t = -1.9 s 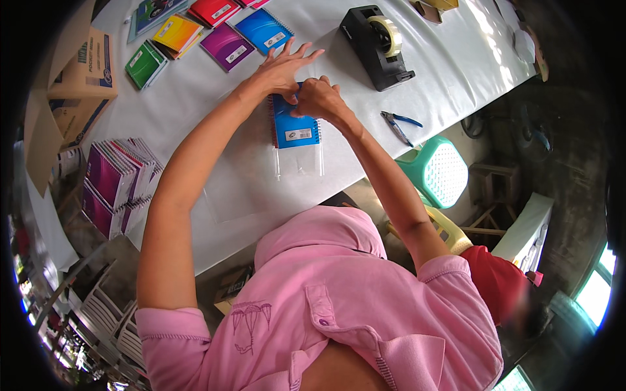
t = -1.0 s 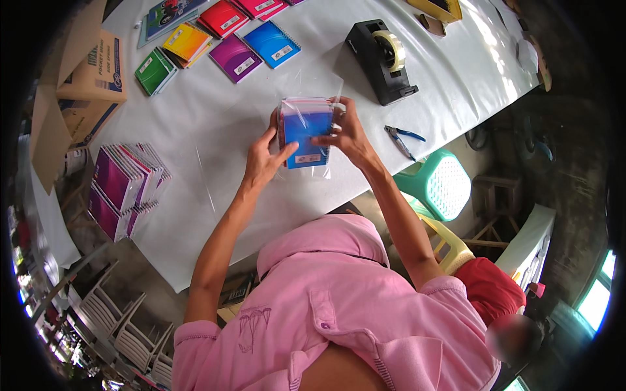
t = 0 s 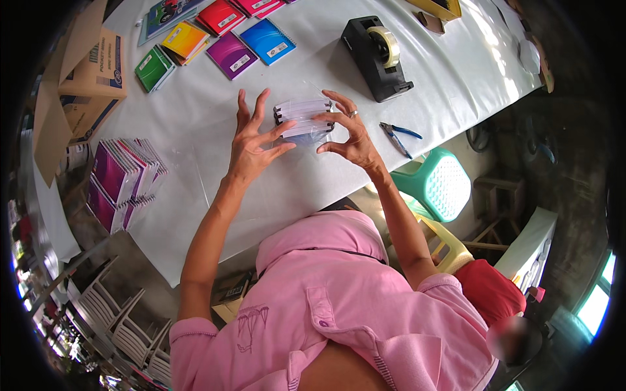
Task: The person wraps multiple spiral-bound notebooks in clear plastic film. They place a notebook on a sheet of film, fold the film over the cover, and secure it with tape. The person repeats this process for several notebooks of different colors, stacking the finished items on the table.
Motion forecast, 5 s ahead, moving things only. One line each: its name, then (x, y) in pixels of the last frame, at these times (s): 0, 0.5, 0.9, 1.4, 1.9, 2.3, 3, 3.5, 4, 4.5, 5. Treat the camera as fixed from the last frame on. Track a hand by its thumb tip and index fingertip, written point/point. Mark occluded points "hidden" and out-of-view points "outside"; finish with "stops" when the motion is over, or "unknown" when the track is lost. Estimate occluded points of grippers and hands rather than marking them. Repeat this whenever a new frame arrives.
film-wrapped bundle of notebooks: (303, 121) (306, 121) (306, 125) (308, 125) (309, 124) (310, 127) (320, 122) (306, 114) stops
left hand: (290, 147)/(296, 125) (296, 122)/(300, 101) (290, 127)/(301, 110) (279, 146)/(306, 118) (280, 143)/(305, 115) (285, 144)/(309, 116) (326, 136)/(342, 83) (292, 125)/(260, 76) (256, 113)/(245, 81) (287, 138)/(295, 119) (295, 117)/(300, 94)
right hand: (316, 153)/(316, 122) (313, 119)/(317, 106) (314, 121)/(311, 114) (401, 75)/(404, 79) (410, 102)/(415, 104) (313, 141)/(313, 153) (291, 160)/(276, 156) (315, 135)/(324, 97) (358, 126)/(361, 105) (315, 145)/(316, 118) (314, 115)/(319, 100)

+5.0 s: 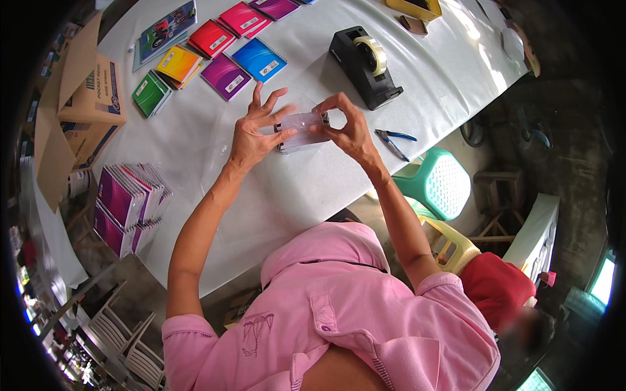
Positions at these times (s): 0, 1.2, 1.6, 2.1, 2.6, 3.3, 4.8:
film-wrapped bundle of notebooks: (302, 130) (307, 134) (307, 132) (303, 134) (305, 133) (317, 143) hidden
left hand: (293, 132)/(296, 110) (281, 155)/(308, 129) (286, 151)/(309, 128) (285, 149)/(308, 125) (286, 149)/(308, 126) (315, 147)/(321, 125) (258, 178)/(250, 159)
right hand: (311, 129)/(315, 114) (400, 99)/(393, 97) (392, 103)/(392, 111) (398, 100)/(407, 105) (335, 125)/(331, 139) (326, 150)/(323, 161) (262, 150)/(269, 140)

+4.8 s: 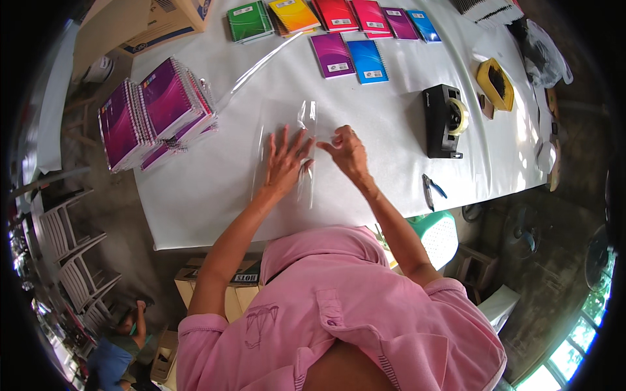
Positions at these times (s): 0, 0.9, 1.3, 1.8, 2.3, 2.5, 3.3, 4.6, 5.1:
blue-handled pliers: (431, 190) (431, 190) (428, 189) (401, 147) (401, 145) (406, 145) (398, 142) stops
clear plastic film sheet: (291, 152) (351, 153) (345, 155) (359, 143) (356, 142) (356, 150) (362, 151) stops
purple spiral notebook: (400, 23) (400, 23) (400, 23) (400, 23) (400, 23) (400, 23) (400, 23) (412, 49) (372, 36)
left hand: (309, 160)/(314, 139) (362, 171)/(373, 148) (362, 174)/(378, 146) (363, 174)/(387, 150) (365, 177)/(383, 167) (369, 175)/(391, 176) (362, 174)/(379, 170) (414, 50)/(390, 41) (365, 24)/(364, 23)
right hand: (328, 138)/(338, 133) (402, 153)/(412, 147) (417, 192)/(429, 179) (394, 153)/(401, 143) (396, 154)/(406, 139) (398, 155)/(410, 139) (411, 74)/(409, 60) (408, 53)/(419, 46) (383, 19)/(390, 21)

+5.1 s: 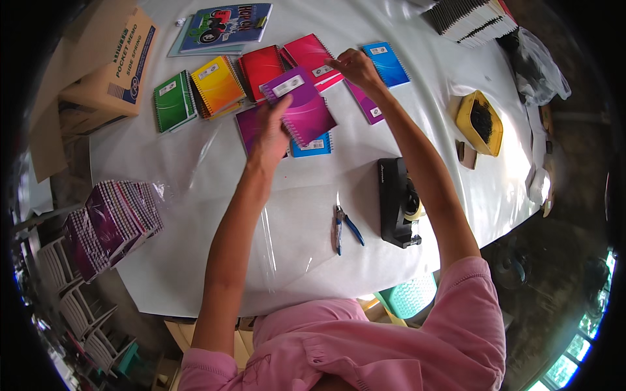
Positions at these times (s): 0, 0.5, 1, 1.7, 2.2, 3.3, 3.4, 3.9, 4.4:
purple spiral notebook: (298, 106) (241, 151) hidden hidden hidden hidden hidden hidden hidden
pink spiral notebook: (313, 59) (270, 115) (247, 149) (273, 174) (292, 149) (298, 201) (292, 199) (247, 149) hidden
blue spiral notebook: (312, 146) (312, 146) (296, 120) (229, 165) (235, 115) (227, 165) (227, 169) (169, 145) (158, 148)
purple spiral notebook: (248, 129) (248, 129) (248, 129) (270, 132) (245, 149) (267, 243) (261, 248) (226, 196) (221, 190)
red spiral notebook: (261, 68) (261, 68) (261, 68) (261, 68) (268, 72) (243, 211) (242, 209) (201, 168) (195, 199)
yellow spiral notebook: (218, 84) (218, 84) (218, 84) (218, 84) (218, 84) (218, 84) (218, 84) (213, 105) (187, 170)
left hand: (284, 94)/(290, 87) (220, 127)/(243, 116) (209, 147)/(229, 136) (220, 182)/(222, 156) (224, 155)/(236, 138) (207, 204)/(233, 186) (208, 205)/(232, 189) (168, 173)/(184, 156) (167, 179)/(174, 161)
right hand: (322, 68)/(335, 64) (275, 120)/(287, 113) (292, 119)/(306, 107) (275, 124)/(287, 112) (276, 81)/(293, 76) (219, 185)/(206, 185) (215, 138)/(199, 141) (190, 101)/(196, 86) (189, 96)/(202, 82)

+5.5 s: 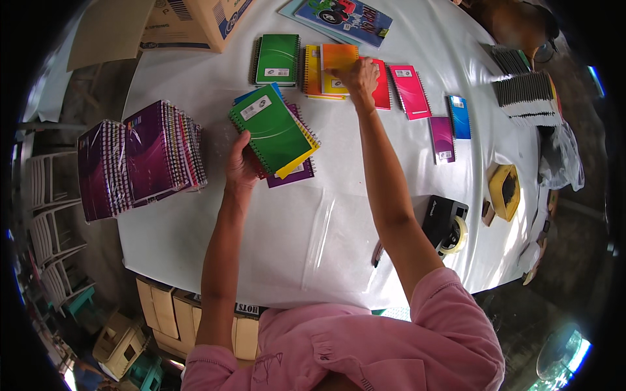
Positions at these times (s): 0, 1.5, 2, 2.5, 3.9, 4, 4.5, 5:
purple spiral notebook: (295, 173) (352, 183) (351, 192) (347, 247) hidden hidden hidden hidden
yellow spiral notebook: (301, 156) (367, 159) (370, 172) (378, 220) hidden hidden hidden hidden
yellow spiral notebook: (339, 68) (375, 154) (377, 166) (382, 210) hidden hidden hidden hidden
pinkish-red spiral notebook: (380, 86) (371, 139) (367, 141) (355, 190) hidden hidden hidden hidden
blue spiral notebook: (459, 116) (459, 116) (463, 118) (346, 194) (308, 235) (309, 231) (320, 232) (319, 229)
left hand: (244, 132)/(257, 119) (314, 134)/(329, 119) (307, 130)/(330, 122) (319, 190)/(347, 173) (310, 242)/(304, 193) (311, 239)/(302, 192) (316, 237)/(307, 215) (316, 234)/(304, 210)
right hand: (330, 69)/(361, 62) (387, 112)/(381, 105) (466, 108)/(467, 108) (391, 220)/(400, 184) (302, 243)/(334, 207) (305, 245)/(335, 206) (320, 246)/(327, 229) (334, 236)/(338, 233)

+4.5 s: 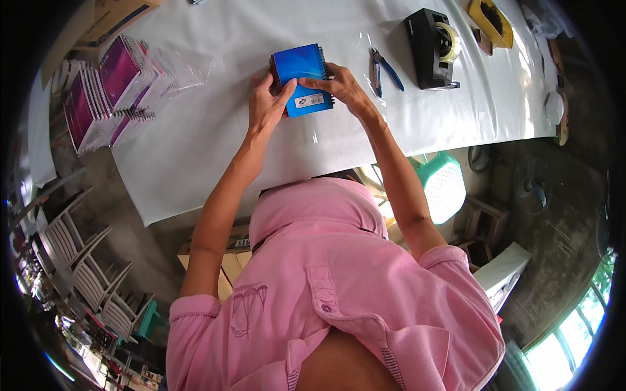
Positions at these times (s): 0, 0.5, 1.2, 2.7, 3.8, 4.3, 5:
clear plastic film sheet: (333, 103) (333, 103) (341, 77) (296, 81) (279, 89) (294, 86) (305, 87)
left hand: (296, 81)/(283, 71) (296, 81)/(280, 71) (297, 87)/(267, 62) (300, 91)/(267, 66) (259, 130)/(228, 115) (247, 90)/(258, 60) (290, 69)/(309, 63)
right hand: (302, 84)/(310, 78) (319, 79)/(325, 81) (355, 97)/(370, 81) (321, 12)/(310, 1) (309, 94)/(296, 87) (292, 100)/(296, 98) (311, 104)/(301, 93)

